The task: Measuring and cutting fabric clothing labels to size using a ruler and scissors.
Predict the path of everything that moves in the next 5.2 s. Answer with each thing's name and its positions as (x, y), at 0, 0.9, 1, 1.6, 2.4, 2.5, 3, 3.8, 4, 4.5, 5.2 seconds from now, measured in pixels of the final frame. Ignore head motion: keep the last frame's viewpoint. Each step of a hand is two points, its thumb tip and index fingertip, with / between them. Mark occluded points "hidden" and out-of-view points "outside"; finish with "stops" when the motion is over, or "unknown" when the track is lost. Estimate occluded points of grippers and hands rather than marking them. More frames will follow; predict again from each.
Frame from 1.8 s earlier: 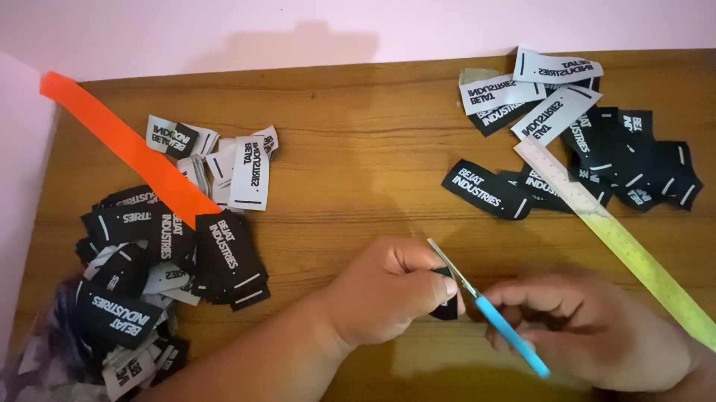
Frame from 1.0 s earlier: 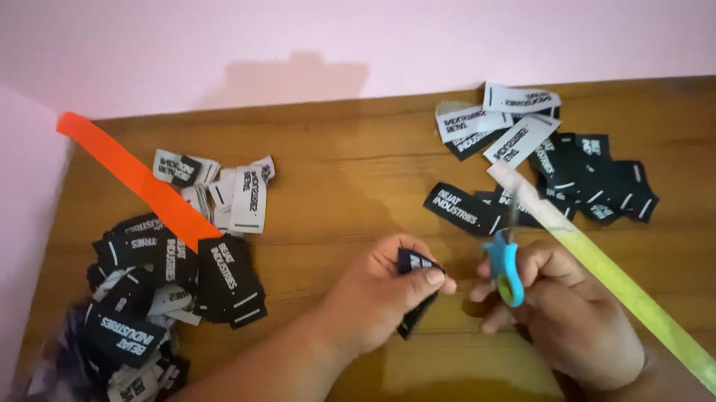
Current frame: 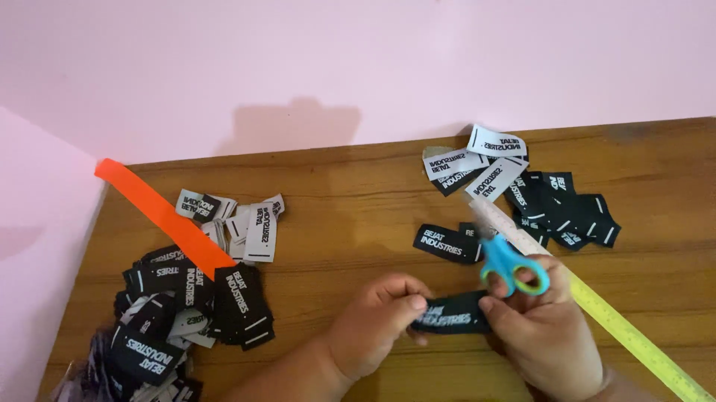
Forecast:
blue-handled scissors: (499, 252) (471, 290) (468, 294) (469, 327) (462, 323) (484, 303) (465, 323) (478, 290) (478, 292) (455, 334) (459, 331)
black and white fabric label: (451, 314) (424, 316) (426, 317) (425, 321) (430, 326) (418, 315) (414, 313) (434, 345) (423, 326) (406, 300) (408, 327)
left hand: (424, 301)/(431, 305) (415, 307)/(426, 276) (426, 296)/(425, 281) (426, 306)/(411, 278) (431, 309)/(417, 273) (421, 291)/(414, 274) (408, 277)/(415, 273) (440, 326)/(434, 298) (420, 296)/(423, 303) (421, 299)/(409, 269) (425, 292)/(419, 288)
right hand: (486, 306)/(523, 286) (459, 327)/(466, 282) (453, 333)/(446, 288) (475, 370)/(462, 343) (469, 361)/(445, 339) (489, 348)/(464, 311) (473, 365)/(452, 328) (460, 330)/(455, 295) (466, 339)/(459, 294) (446, 383)/(449, 325) (473, 367)/(451, 333)

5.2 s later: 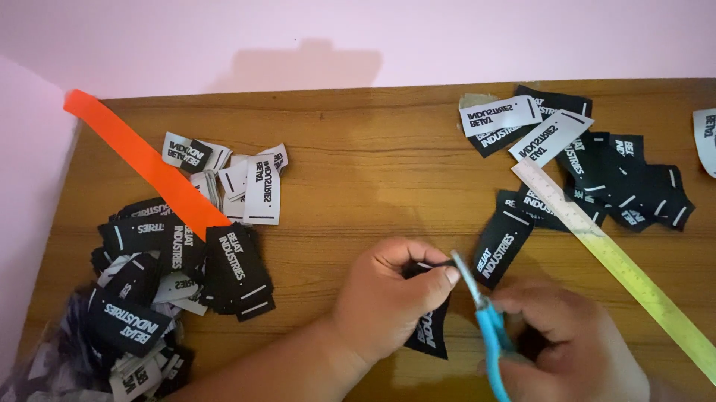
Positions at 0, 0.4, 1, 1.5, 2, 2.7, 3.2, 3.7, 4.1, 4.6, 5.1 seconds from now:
blue-handled scissors: (488, 317) (531, 323) (517, 327) (524, 331) (523, 330) (507, 326) (505, 328) (481, 329) (488, 363) (499, 364) (499, 364)
black and white fabric label: (431, 310) (426, 323) (425, 324) (421, 326) (422, 326) (420, 326) (420, 326) (433, 322) (456, 312) (490, 314) (542, 167)
left hand: (455, 272)/(448, 267) (462, 287)/(461, 289) (455, 288)/(447, 297) (452, 288)/(446, 294) (452, 287)/(449, 292) (450, 288)/(447, 294) (451, 287)/(449, 292) (453, 289)/(453, 296) (464, 307)/(457, 298) (461, 300)/(449, 294) (461, 293)/(459, 293)
right hand: (502, 358)/(478, 318) (560, 380)/(518, 320) (543, 382)/(514, 344) (545, 384)/(516, 344) (543, 382)/(519, 348) (523, 382)/(505, 344) (518, 385)/(509, 348) (505, 367)/(478, 308) (500, 384)/(526, 366) (502, 308)/(489, 318) (567, 234)/(543, 192)

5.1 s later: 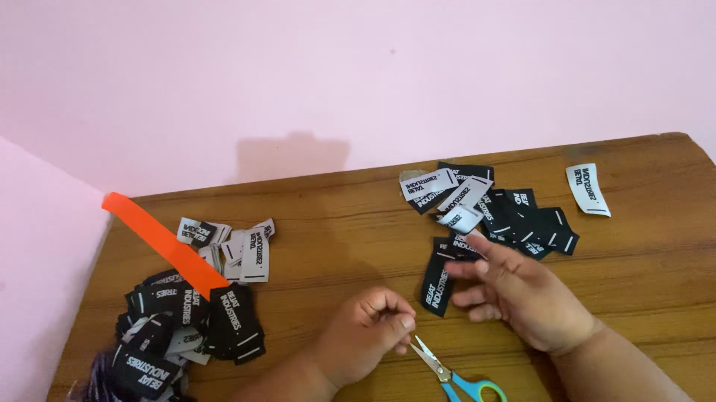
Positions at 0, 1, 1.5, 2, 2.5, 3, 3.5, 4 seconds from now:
steel ruler: (542, 290) (526, 279) (512, 270) (507, 260) (549, 301) (540, 293) (532, 285) (494, 284)
black and white fabric label: (255, 256) (237, 253) (227, 251) (309, 261) (306, 257) (321, 250) (313, 254) (358, 266)
left hand: (411, 320)/(410, 321) (266, 266)/(258, 266) (233, 249)/(229, 250) (303, 261)/(313, 249) (302, 261)/(315, 247) (320, 256)/(333, 238) (300, 239)/(323, 234) (360, 268)/(366, 237)
right hand: (479, 265)/(467, 237) (546, 316)/(525, 302) (536, 314)/(517, 292) (532, 308)/(520, 282) (532, 315)/(519, 269) (476, 300)/(459, 279) (488, 275)/(485, 254) (438, 294)/(457, 266)

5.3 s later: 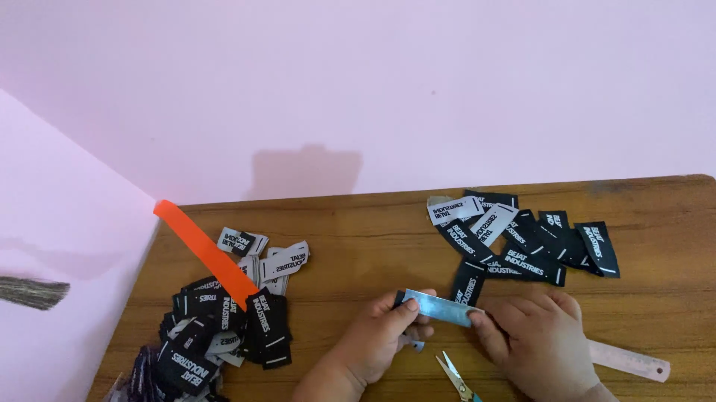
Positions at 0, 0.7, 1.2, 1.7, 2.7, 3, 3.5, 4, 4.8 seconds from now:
steel ruler: (530, 335) (529, 328) (525, 318) (517, 381) (572, 341) (570, 340) (572, 340) stops
black and white fabric label: (407, 313) (404, 310) (408, 313) (439, 340) (457, 335) stops
left hand: (415, 303)/(432, 292) (401, 313)/(421, 283) (409, 293)/(422, 285) (441, 334)/(452, 322) (438, 322)/(444, 311) (439, 322)/(446, 312) (438, 321)/(446, 309) (437, 326)/(447, 308) (436, 322)/(442, 321)
right hand: (477, 314)/(483, 312) (467, 328)/(477, 296) (463, 320)/(482, 299) (451, 365)/(438, 323) (480, 327)/(466, 321) (474, 324)/(465, 342) (477, 326)/(463, 311) (479, 330)/(468, 310) (478, 332)/(467, 315)

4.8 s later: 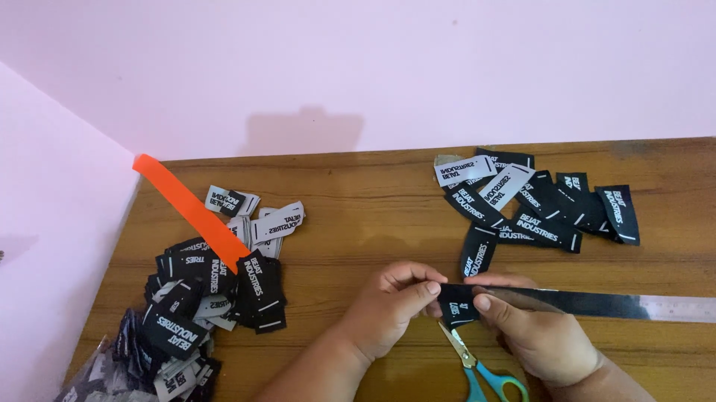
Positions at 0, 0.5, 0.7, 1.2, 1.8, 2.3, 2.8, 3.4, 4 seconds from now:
left hand: (437, 287)/(444, 286) (437, 286)/(438, 286) (447, 300)/(450, 293) (438, 284)/(446, 286) (443, 292)/(444, 284) (440, 290)/(438, 286) (441, 288)/(438, 283) (440, 289)/(443, 279) (443, 297)/(449, 277)
right hand: (480, 297)/(469, 280) (487, 292)/(473, 277) (498, 287)/(482, 270) (488, 291)/(476, 272) (484, 288)/(471, 274) (485, 298)/(471, 279) (483, 292)/(471, 281) stops

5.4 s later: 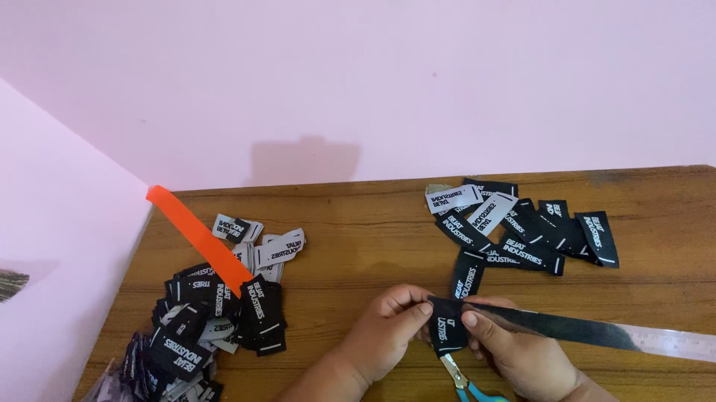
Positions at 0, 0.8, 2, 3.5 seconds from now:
steel ruler: (580, 331) (580, 330) (573, 328) (565, 298)
black and white fabric label: (449, 326) (448, 324) (444, 324) (433, 322)
right hand: (469, 315)/(459, 305) (469, 314)/(460, 305) (466, 315)/(457, 311) (537, 308)/(501, 267)

